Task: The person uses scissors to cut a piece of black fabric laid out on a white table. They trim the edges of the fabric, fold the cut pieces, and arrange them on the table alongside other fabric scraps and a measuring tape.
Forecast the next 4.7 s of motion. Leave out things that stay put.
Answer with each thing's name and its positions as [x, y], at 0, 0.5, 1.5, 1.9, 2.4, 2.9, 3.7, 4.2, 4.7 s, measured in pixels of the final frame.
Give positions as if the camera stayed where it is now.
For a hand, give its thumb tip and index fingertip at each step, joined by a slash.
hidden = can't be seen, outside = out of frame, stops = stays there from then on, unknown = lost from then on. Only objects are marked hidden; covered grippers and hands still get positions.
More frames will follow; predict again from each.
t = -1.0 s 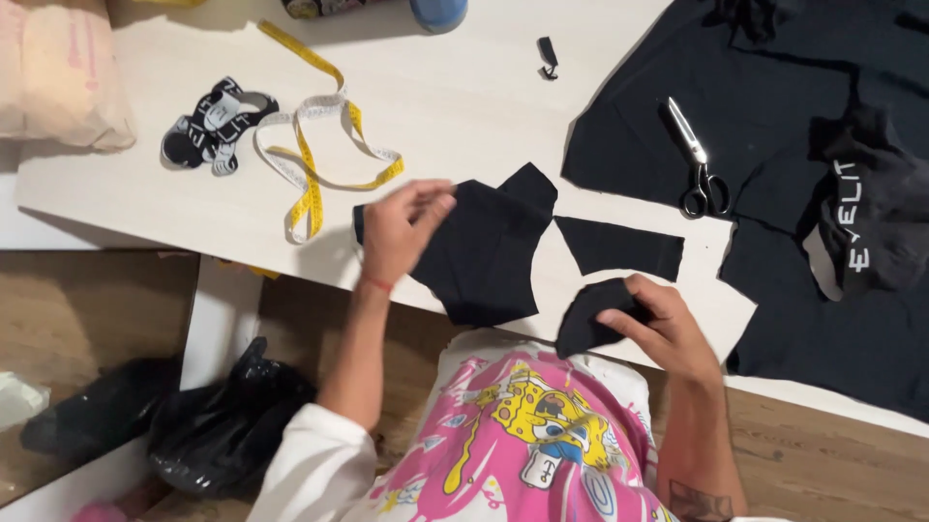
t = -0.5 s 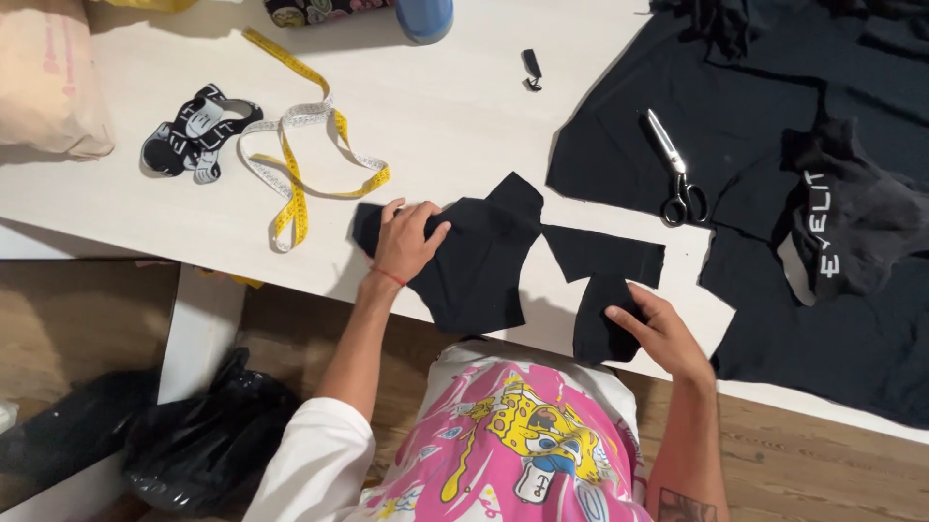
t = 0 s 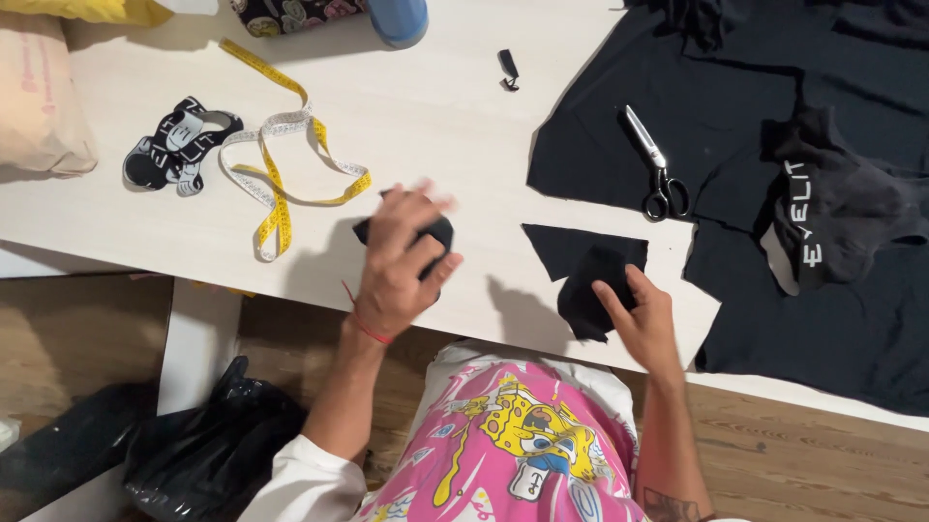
large black fabric cutout: [414, 239] [586, 273] [568, 315] [561, 329] [523, 329] [458, 308] [436, 320] [325, 311] [193, 305]
small rounded black fabric piece: [595, 293] [610, 313] hidden hidden hidden hidden hidden hidden hidden
black EYELIT underwear: [830, 206] [830, 206] [840, 152] [438, 167] [323, 210] stops
black-handled scissors: [656, 167] [656, 167] [656, 167] [656, 167] [656, 167] [657, 169] [633, 162] [500, 174] [213, 142]
left hand: [466, 255]/[442, 260] [598, 287]/[587, 265] [573, 273]/[575, 256] [578, 304]/[580, 285] [544, 310]/[538, 286] [472, 289]/[456, 268] [433, 297]/[409, 287] [328, 284]/[304, 263] [202, 281]/[180, 262]
right hand: [598, 284]/[609, 294] [610, 285]/[608, 283] [848, 149]/[845, 107] [475, 159]/[460, 129] [411, 257]/[390, 233] [645, 197]/[678, 162] [619, 182]/[638, 173] [461, 180]/[484, 194] [214, 170]/[190, 134]

